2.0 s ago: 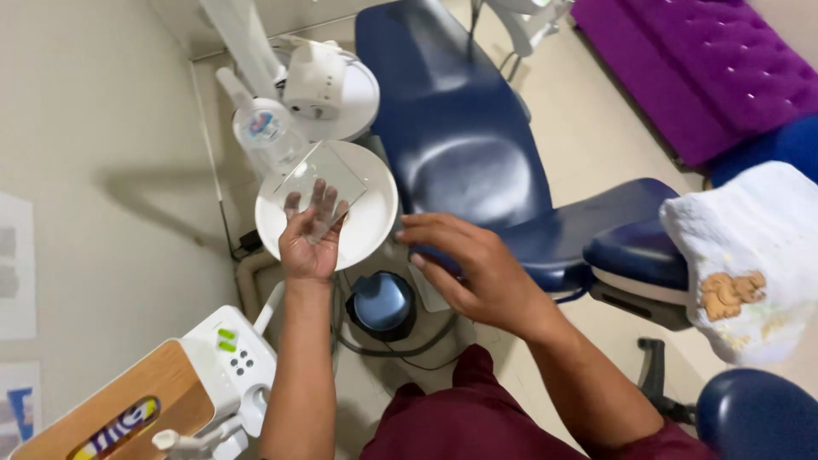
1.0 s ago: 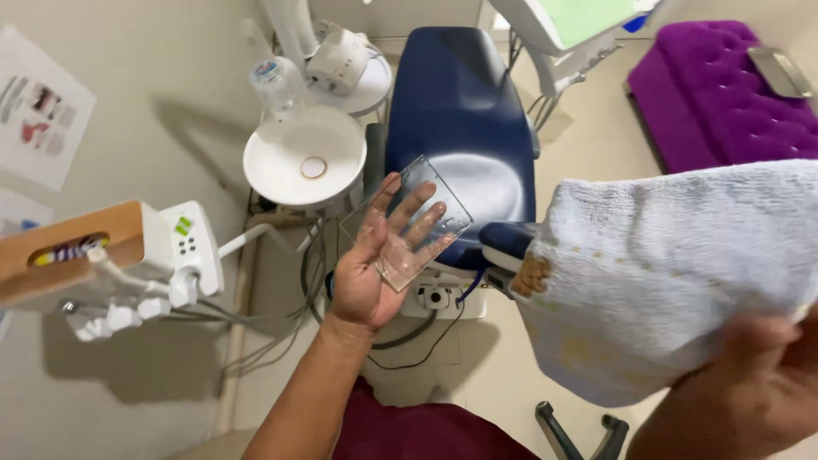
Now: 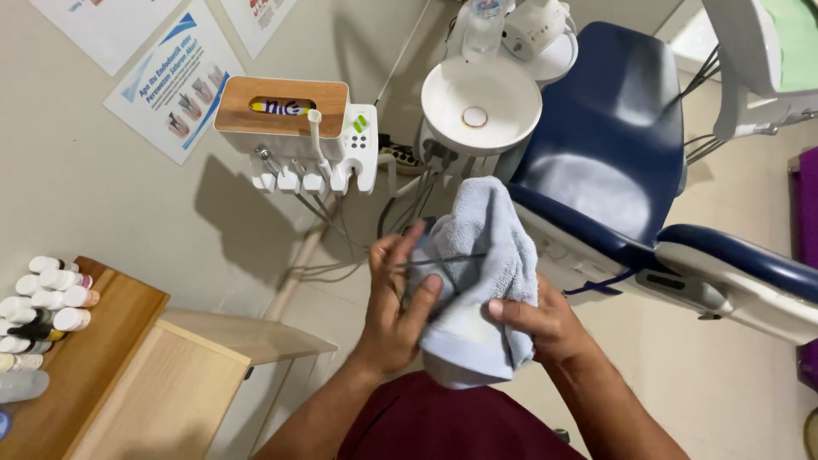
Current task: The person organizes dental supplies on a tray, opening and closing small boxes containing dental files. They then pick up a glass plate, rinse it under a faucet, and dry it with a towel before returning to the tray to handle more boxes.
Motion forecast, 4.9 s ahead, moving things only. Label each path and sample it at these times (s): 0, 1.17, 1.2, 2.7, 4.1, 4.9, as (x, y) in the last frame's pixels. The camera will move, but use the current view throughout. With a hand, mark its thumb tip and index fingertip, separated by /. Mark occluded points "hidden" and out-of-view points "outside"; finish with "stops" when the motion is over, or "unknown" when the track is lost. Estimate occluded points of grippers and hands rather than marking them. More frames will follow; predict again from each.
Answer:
clear square glass plate: (441, 271) (444, 283) (439, 281) (404, 204) (504, 248) outside
light blue towel with bear print: (476, 281) (468, 291) (461, 288) (405, 206) (496, 266) outside
left hand: (430, 284)/(420, 235) (466, 300)/(469, 281) (457, 296)/(461, 279) (413, 204)/(412, 197) (491, 262)/(505, 255) outside
right hand: (501, 269)/(479, 239) (486, 299)/(480, 280) (479, 292)/(475, 277) (375, 141)/(352, 128) (492, 295)/(502, 284) outside

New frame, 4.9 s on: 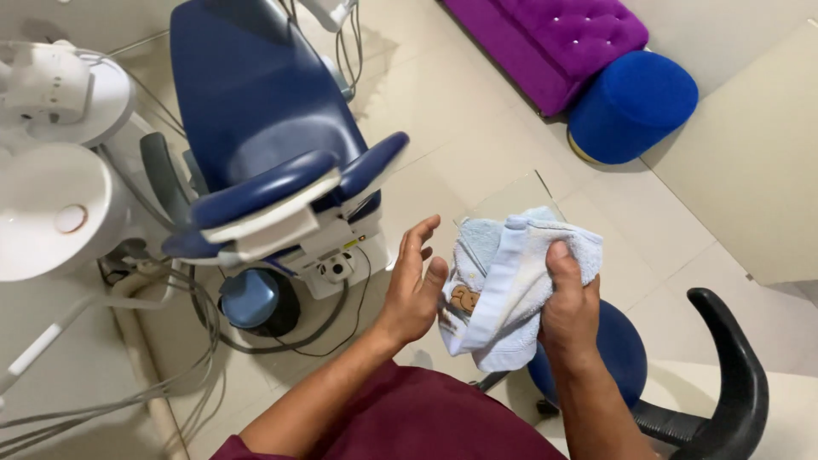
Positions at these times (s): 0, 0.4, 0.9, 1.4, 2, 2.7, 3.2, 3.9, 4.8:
clear square glass plate: (509, 227) (492, 100) outside outside outside outside outside outside outside
light blue towel with bear print: (514, 284) (504, 147) outside outside outside outside outside outside outside
left hand: (445, 263)/(443, 221) (467, 72)/(487, 70) outside outside outside outside outside outside outside
right hand: (555, 246)/(535, 230) (527, 132)/(509, 126) outside outside outside outside outside outside outside

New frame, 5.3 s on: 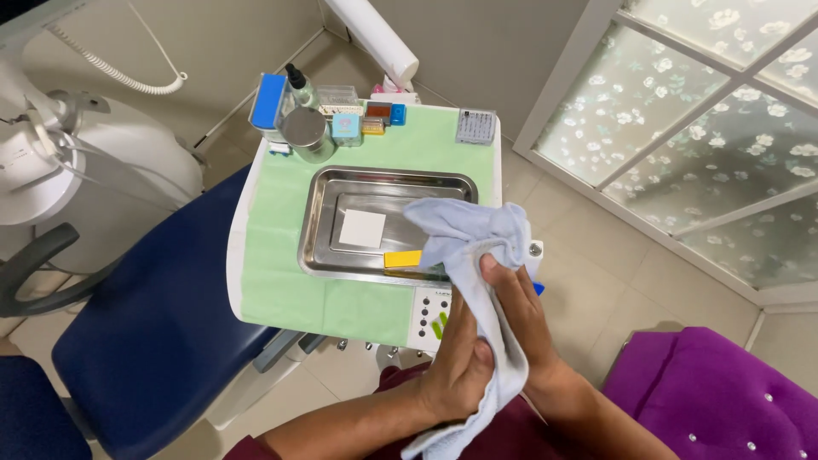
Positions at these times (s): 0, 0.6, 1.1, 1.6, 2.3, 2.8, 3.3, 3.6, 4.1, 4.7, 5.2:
clear square glass plate: hidden hidden (468, 270) (462, 235) (455, 210) (421, 217) (440, 205) (437, 217) (441, 235) (423, 238) (422, 240)
light blue towel with bear print: (479, 294) (496, 279) (494, 262) (486, 250) (470, 252) (462, 248) (479, 252) (492, 256) (478, 269) (460, 284) (454, 303)
left hand: (473, 330)/(477, 260) (503, 300)/(505, 239) (462, 269)/(465, 250) (463, 256)/(440, 218) (424, 239)/(420, 203) (413, 231)/(398, 190) (451, 268)/(424, 225) (407, 251)/(410, 215) (400, 220)/(416, 222) (385, 228)/(399, 236) (393, 214)/(413, 229)
right hand: (491, 268)/(476, 253) (492, 265)/(481, 248) (519, 210)/(496, 214) (505, 195)/(491, 179) (504, 218)/(494, 193) (523, 215)/(486, 183) (488, 214)/(483, 190) (517, 191)/(505, 178) (474, 249)/(467, 222) (463, 275)/(456, 254) (453, 303)/(447, 276)

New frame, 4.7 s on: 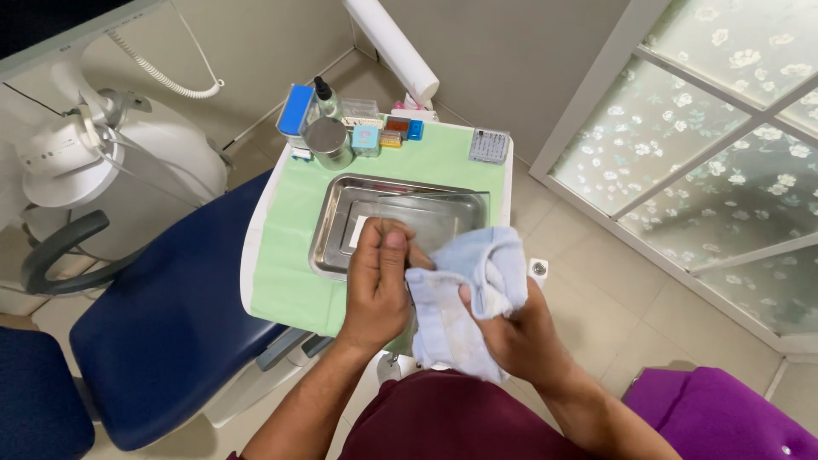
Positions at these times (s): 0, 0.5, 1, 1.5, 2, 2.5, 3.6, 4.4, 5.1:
clear square glass plate: (435, 249) (434, 253) (403, 257) (414, 261) (419, 246) (430, 292) (321, 234) (438, 273) (418, 316)
light blue towel with bear print: (467, 296) (460, 315) (439, 319) (431, 281) (429, 287) (458, 296) (457, 253) (593, 335) (383, 306)
left hand: (399, 237)/(412, 246) (408, 226)/(426, 241) (376, 223)/(413, 244) (371, 228)/(438, 194) (393, 219)/(451, 195) (396, 293)/(446, 254) (287, 241)/(303, 229) (397, 250)/(419, 248) (369, 324)/(389, 314)
right hand: (470, 288)/(465, 267) (459, 314)/(455, 287) (445, 318)/(438, 288) (427, 304)/(429, 256) (417, 312)/(420, 257) (453, 288)/(461, 260) (513, 242)/(517, 224) (663, 329)/(658, 301) (497, 273)/(452, 262)

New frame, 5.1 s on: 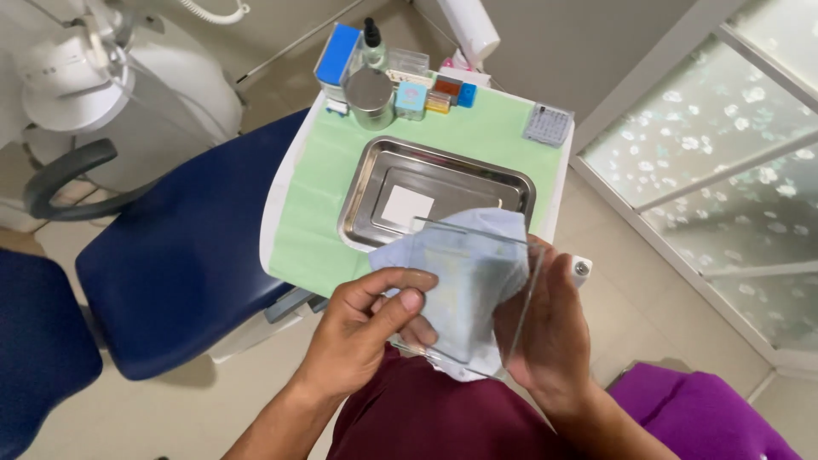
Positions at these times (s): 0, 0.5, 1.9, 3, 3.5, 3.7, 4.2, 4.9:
clear square glass plate: (468, 294) (427, 337) outside outside outside outside (533, 373) (482, 176)
light blue towel with bear print: (458, 287) (383, 367) outside outside outside outside hidden hidden
left hand: (414, 298)/(433, 288) (358, 393)/(358, 347) outside outside outside outside (504, 377)/(537, 376) (459, 158)/(465, 150)
right hand: (565, 258)/(511, 239) (467, 334)/(454, 351) outside outside outside outside (582, 393)/(569, 368) (569, 148)/(572, 133)

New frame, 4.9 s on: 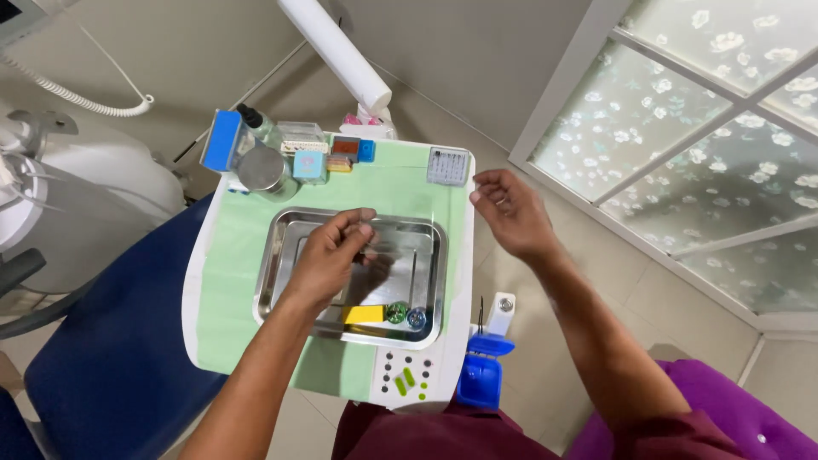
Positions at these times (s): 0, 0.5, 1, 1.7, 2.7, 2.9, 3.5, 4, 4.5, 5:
clear square glass plate: (390, 245) (383, 184) (433, 182) (450, 182) stops
small clear dental bur box: (447, 166) (451, 175) (503, 151) (504, 154) (462, 165) (461, 166) (462, 165) (462, 166) (462, 163) (466, 168)
left hand: (366, 229)/(374, 217) (352, 197)/(357, 189) (406, 191)/(412, 187) (436, 201)/(421, 188) (434, 222)/(427, 176) (434, 222)/(427, 176) (435, 224)/(425, 178) (435, 222)/(426, 179) (414, 218)/(407, 178) (373, 249)/(367, 211)
right hand: (471, 202)/(473, 184) (457, 196)/(457, 152) (500, 175)/(520, 132) (500, 179)/(523, 136) (466, 189)/(474, 142) (466, 189)/(474, 140) (466, 190)/(475, 136) (466, 191)/(477, 136) (469, 187)/(480, 135) (474, 192)/(493, 133)

